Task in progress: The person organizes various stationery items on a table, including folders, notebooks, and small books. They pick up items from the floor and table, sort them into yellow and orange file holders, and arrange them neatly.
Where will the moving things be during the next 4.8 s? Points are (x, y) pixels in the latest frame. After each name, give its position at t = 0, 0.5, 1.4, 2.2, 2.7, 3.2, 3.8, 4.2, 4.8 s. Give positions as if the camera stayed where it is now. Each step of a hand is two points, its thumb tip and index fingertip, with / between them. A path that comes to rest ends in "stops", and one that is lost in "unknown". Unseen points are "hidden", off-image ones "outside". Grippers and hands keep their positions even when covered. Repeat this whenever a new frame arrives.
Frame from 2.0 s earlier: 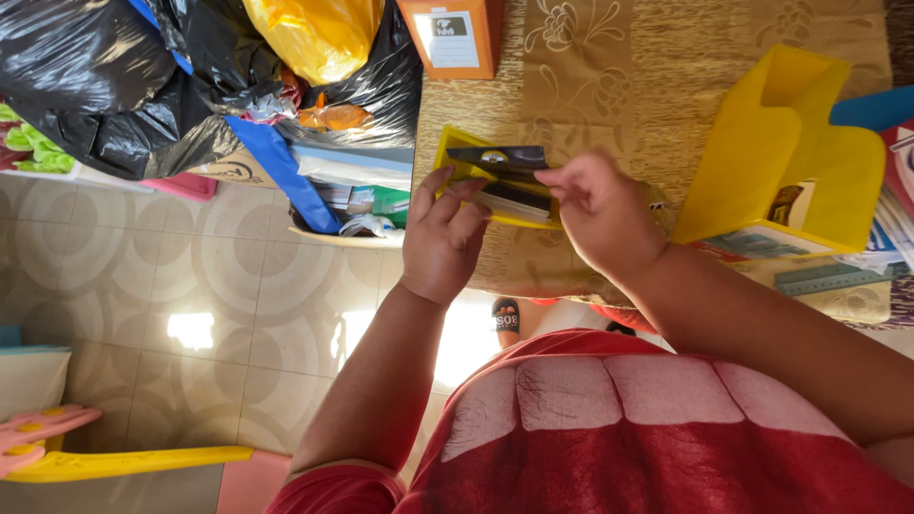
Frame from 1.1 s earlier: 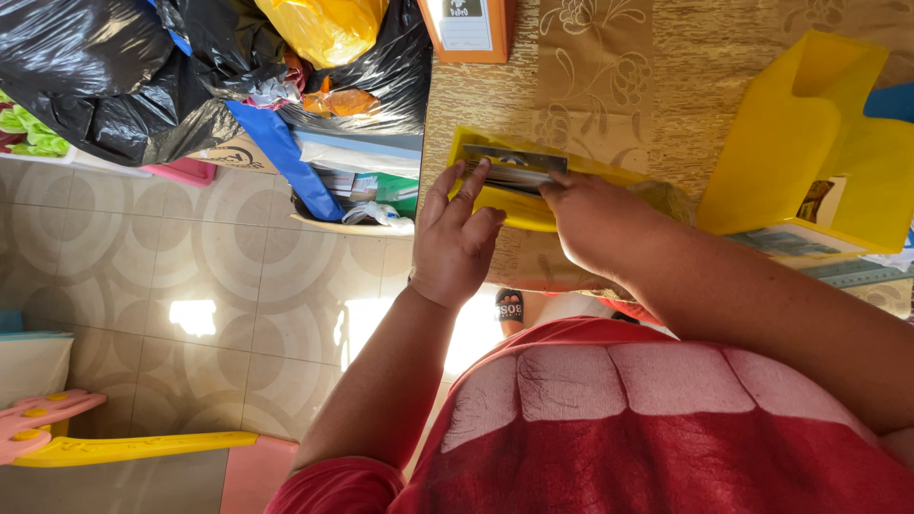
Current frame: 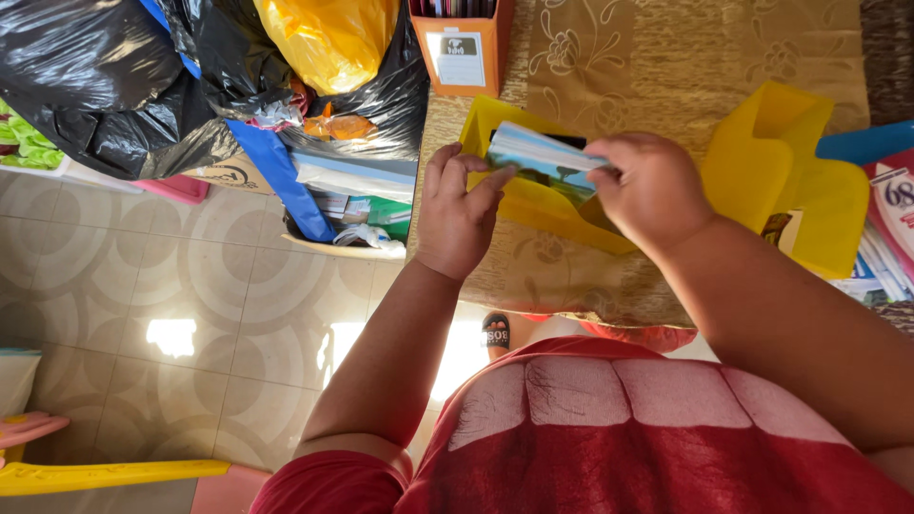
yellow file holder with clear cup: (543, 197) (560, 211) (573, 132) stops
green picture booklet 'Anak yang Hilang': (550, 160) (610, 108) (651, 109) (670, 123) (678, 128) (699, 132) (709, 145) (682, 80) (910, 215)
white picture booklet 'Yakub dan Esau': hidden hidden hidden hidden (651, 115) (662, 110) (719, 131) hidden hidden
left hand: (495, 194)/(510, 169) (500, 173)/(493, 145) (581, 142)/(571, 110) (642, 167)/(647, 116) (603, 125)/(615, 90) (595, 147)/(607, 106) (607, 166)/(618, 117) (620, 136)/(633, 53) (463, 182)/(418, 186)
right hand: (590, 176)/(589, 155) (700, 115)/(698, 90) (774, 72)/(767, 58) (749, 78)/(696, 73) (749, 65)/(654, 71) (763, 46)/(663, 58) (757, 70)/(683, 78) (807, 93)/(803, 45) outside

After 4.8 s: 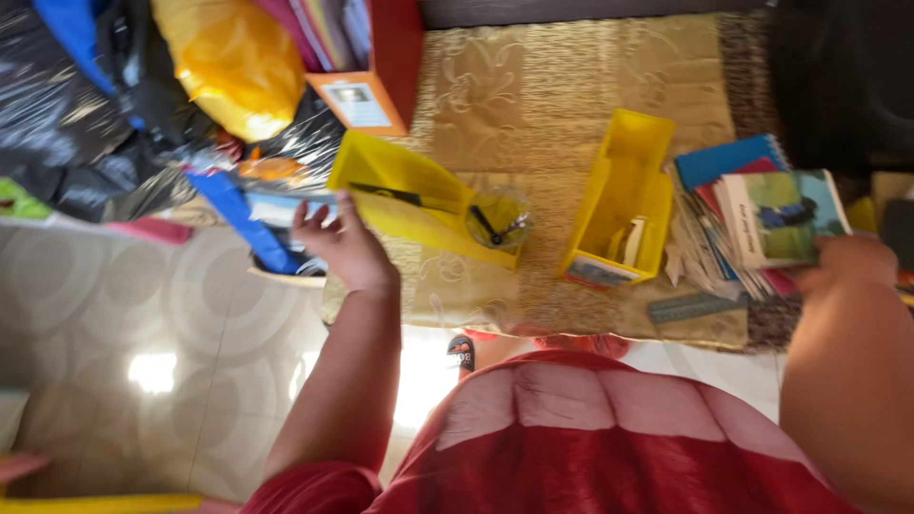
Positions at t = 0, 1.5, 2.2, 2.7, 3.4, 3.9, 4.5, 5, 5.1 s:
yellow file holder with clear cup: (424, 204) (412, 187) (396, 121) (435, 36) (431, 18) (416, 12) stops
yellow file holder: (621, 200) (621, 200) (621, 200) (621, 200) (621, 200) (621, 200) (577, 79) (594, 119) (584, 113)
green picture booklet 'Anak yang Hilang': (783, 217) (762, 192) stops
left hand: (342, 196)/(308, 202) (349, 161)/(366, 160) (351, 82)/(367, 80) outside (382, 143)/(386, 141) (410, 131)/(412, 130) (580, 177)/(553, 146) (529, 151)/(546, 137) (527, 131)/(551, 115)
right hand: (816, 229)/(836, 219) (647, 154)/(652, 139) (440, 167)/(445, 126) (467, 75)/(472, 65) (442, 36)/(452, 30) (449, 30)/(465, 19) (641, 118)/(643, 119) (661, 126)/(677, 92) (636, 135)/(652, 70)

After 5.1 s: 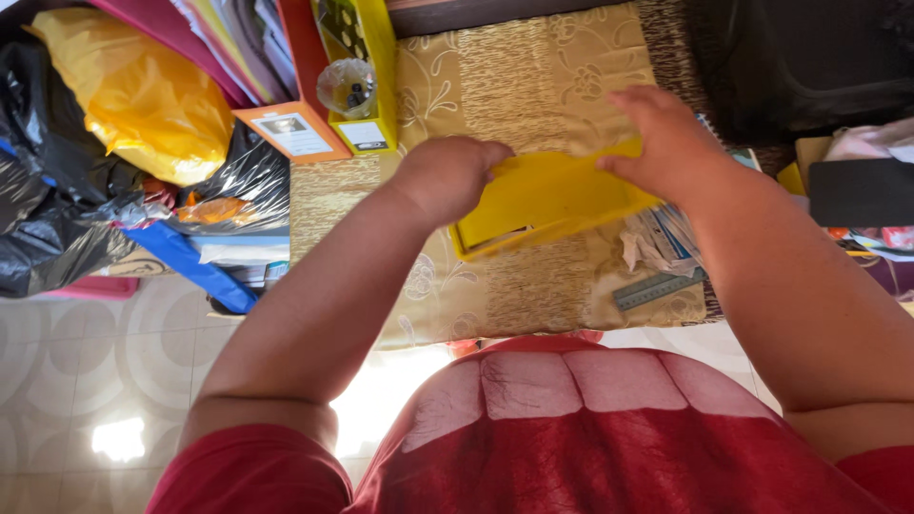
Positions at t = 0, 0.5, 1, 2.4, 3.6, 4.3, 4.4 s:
yellow file holder: (550, 197) (499, 160) (442, 64) (400, 35) stops
small colorful card box: (583, 254) (583, 254) (583, 254) (394, 13) outside (345, 35) (345, 35)
left hand: (486, 176)/(510, 154) (414, 21)/(425, 3) (364, 185)/(366, 182) (322, 155)/(324, 150) (319, 21)/(322, 30) (317, 28)/(334, 38) (334, 36)/(337, 41)
right hand: (603, 162)/(611, 92) (542, 199)/(542, 190) (455, 105)/(459, 99) (370, 32)/(384, 41) outside (345, 10)/(356, 17) (400, 42)/(399, 40)

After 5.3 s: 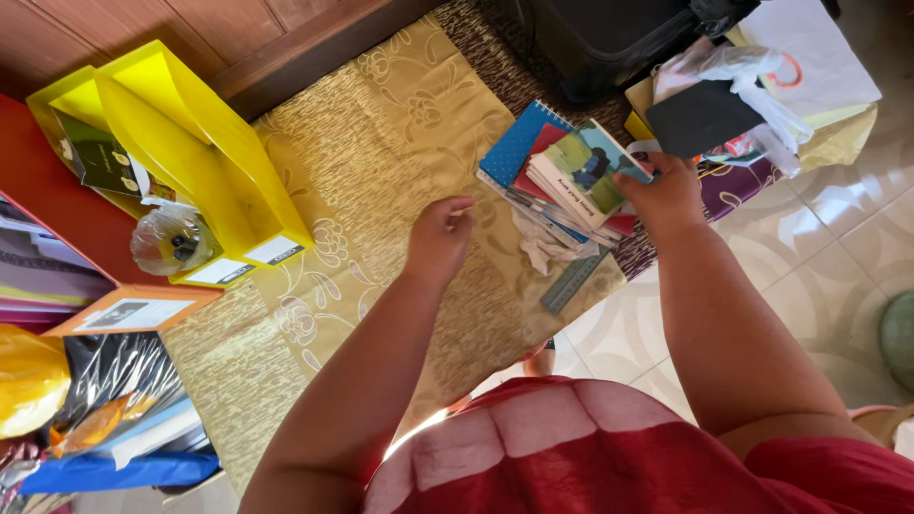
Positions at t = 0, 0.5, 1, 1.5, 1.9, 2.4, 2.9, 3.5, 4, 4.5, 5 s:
green picture booklet 'Anak yang Hilang': (588, 171) (589, 177) (490, 200) (203, 221) outside outside outside (69, 168) (316, 230) (366, 221) (164, 174)
white picture booklet 'Yakub dan Esau': hidden hidden hidden hidden hidden hidden hidden hidden hidden (289, 216) (198, 330)
left hand: (470, 215)/(470, 204) (559, 198)/(544, 192) (476, 215)/(471, 205) (243, 244)/(245, 223) (159, 285)/(167, 263) (145, 298)/(157, 279) (153, 284)/(164, 267) (81, 267)/(143, 232) (257, 250)/(300, 231) (302, 262)/(306, 231) (145, 388)/(165, 338)
right hand: (618, 181)/(647, 162) (591, 204)/(622, 173) (536, 199)/(543, 188) (310, 192)/(307, 176) (48, 113)/(61, 87) (98, 138)/(96, 98) (102, 138)/(89, 108) (181, 138)/(173, 118) (371, 176)/(370, 157) (394, 191)/(392, 153) (240, 130)/(241, 117)

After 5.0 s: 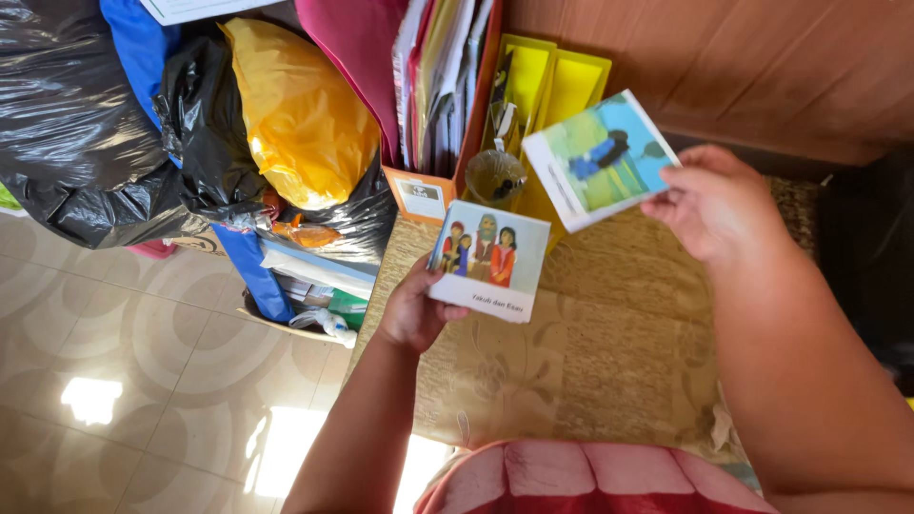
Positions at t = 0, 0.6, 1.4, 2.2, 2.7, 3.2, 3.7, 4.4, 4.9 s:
green picture booklet 'Anak yang Hilang': (601, 160) (522, 42) (507, 117) hidden hidden hidden hidden hidden hidden
white picture booklet 'Yakub dan Esau': (490, 260) (416, 272) (434, 251) (545, 216) (520, 235) (552, 128) (527, 77) hidden hidden
light blue picture booklet 'Abraham': hidden hidden hidden (469, 221) (456, 224) (427, 254) (425, 263) (454, 264) (500, 238)
left hand: (437, 268)/(457, 244) (363, 279)/(387, 257) (381, 257)/(403, 238) (423, 220)/(455, 216) (438, 239)/(450, 224) (386, 263)/(392, 250) (380, 271)/(386, 258) (405, 268)/(417, 256) (444, 241)/(454, 227)
right hand: (667, 171)/(677, 164) (542, 64)/(556, 59) (532, 112)/(548, 106) (596, 194)/(601, 185) (569, 209)/(570, 201) (600, 130)/(613, 109) (547, 64)/(547, 36) (542, 130)/(547, 114) (534, 224)/(538, 209)

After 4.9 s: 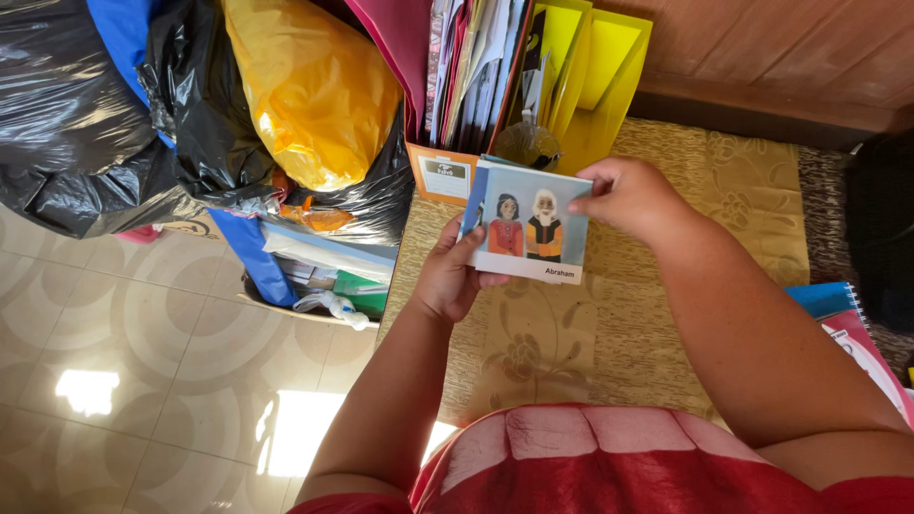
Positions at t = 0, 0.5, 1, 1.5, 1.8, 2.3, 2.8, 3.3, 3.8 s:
light blue picture booklet 'Abraham': (531, 223) (568, 147) (567, 42) (561, 55) (546, 89) hidden hidden hidden hidden
dark blue picture booklet 'Kelahiran Yesus': hidden (475, 238) (452, 245) (443, 245) (451, 243) (459, 236) (486, 228) (529, 231) (610, 36)
turquoise picture booklet 'Keluar dari Mesir': hidden hidden hidden hidden hidden hidden hidden (468, 213) (477, 243)
left hand: (476, 228)/(484, 212) (435, 242)/(444, 225) (413, 251)/(422, 236) (404, 252)/(413, 235) (411, 251)/(422, 234) (418, 244)/(429, 229) (426, 231)/(452, 221) (455, 233)/(465, 217) (432, 251)/(444, 235)
right hand: (571, 209)/(573, 193) (636, 133)/(646, 131) (593, 36)/(609, 26) (570, 57)/(585, 39) (576, 71)/(583, 65) (522, 105)/(531, 88) (530, 148)/(544, 145) (579, 203)/(581, 197) (658, 30)/(678, 14)

